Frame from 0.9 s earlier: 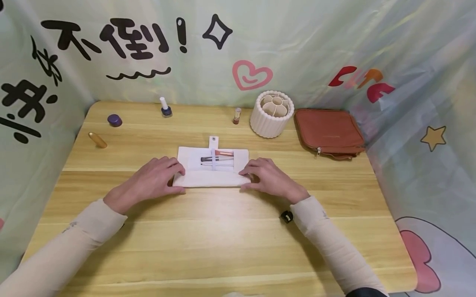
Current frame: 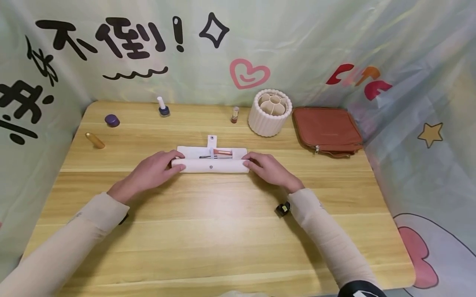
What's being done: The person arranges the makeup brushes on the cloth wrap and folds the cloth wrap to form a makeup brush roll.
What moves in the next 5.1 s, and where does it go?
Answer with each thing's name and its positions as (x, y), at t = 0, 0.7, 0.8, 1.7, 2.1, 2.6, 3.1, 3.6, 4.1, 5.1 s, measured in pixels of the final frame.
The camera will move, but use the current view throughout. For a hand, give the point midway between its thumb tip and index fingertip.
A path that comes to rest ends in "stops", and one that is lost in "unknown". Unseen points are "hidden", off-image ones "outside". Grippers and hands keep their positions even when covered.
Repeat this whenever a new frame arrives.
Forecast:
left hand: (186, 163) (183, 156) (183, 156) (184, 157) (185, 155) (195, 154) (210, 141) (214, 150) (214, 152) (214, 157)
right hand: (246, 163) (247, 152) (247, 153) (246, 154) (236, 160) (230, 161) stops

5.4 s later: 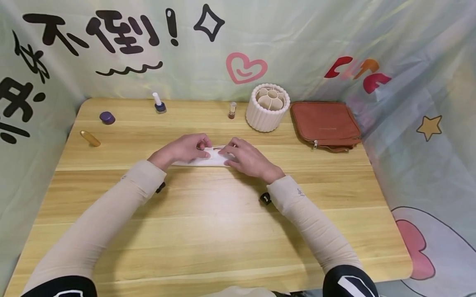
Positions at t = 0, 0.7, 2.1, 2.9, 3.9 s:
left hand: (213, 151) (204, 151) (189, 161) stops
right hand: (226, 159) (225, 158) (233, 160) (239, 162) (245, 153)

